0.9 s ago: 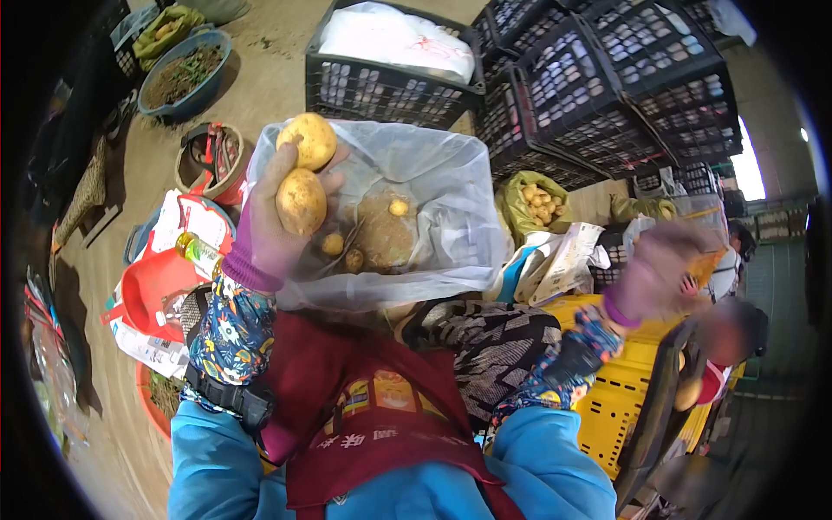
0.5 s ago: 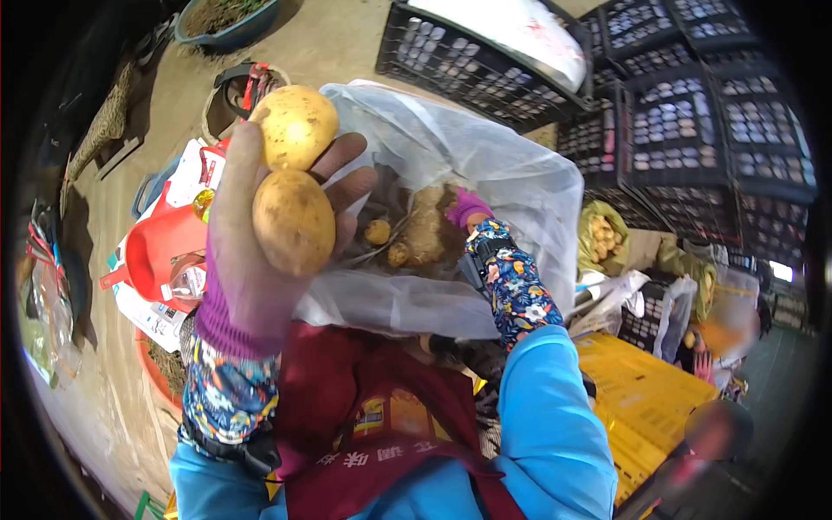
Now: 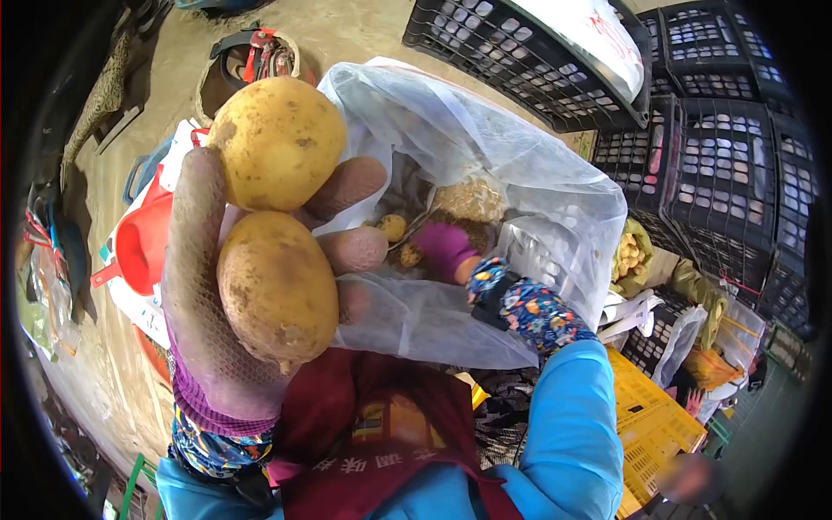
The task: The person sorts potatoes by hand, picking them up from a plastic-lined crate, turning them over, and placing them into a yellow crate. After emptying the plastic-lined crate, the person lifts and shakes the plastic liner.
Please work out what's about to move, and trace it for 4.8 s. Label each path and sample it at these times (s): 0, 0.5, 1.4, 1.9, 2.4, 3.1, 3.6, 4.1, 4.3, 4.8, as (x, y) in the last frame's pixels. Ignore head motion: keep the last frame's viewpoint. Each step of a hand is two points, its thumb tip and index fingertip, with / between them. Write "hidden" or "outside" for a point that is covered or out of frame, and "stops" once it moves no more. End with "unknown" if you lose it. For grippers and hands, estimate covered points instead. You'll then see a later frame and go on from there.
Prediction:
two large yellow potatoes: (277, 218) (270, 230) (255, 239) (290, 265) (360, 207) (404, 316) (671, 488) outside outside outside
handful of small potatoes: (406, 243) (446, 231) (458, 228) (467, 226) hidden outside outside hidden hidden hidden
left hand: (175, 162)/(297, 138) (169, 171)/(296, 144) (154, 186)/(276, 145) (189, 196)/(327, 169) (383, 241)/(378, 135) (428, 292)/(444, 300) (689, 496)/(698, 460) outside outside outside
right hand: (428, 248)/(424, 234) (443, 220)/(437, 211) (389, 265)/(381, 238) (498, 216)/(449, 206) unknown

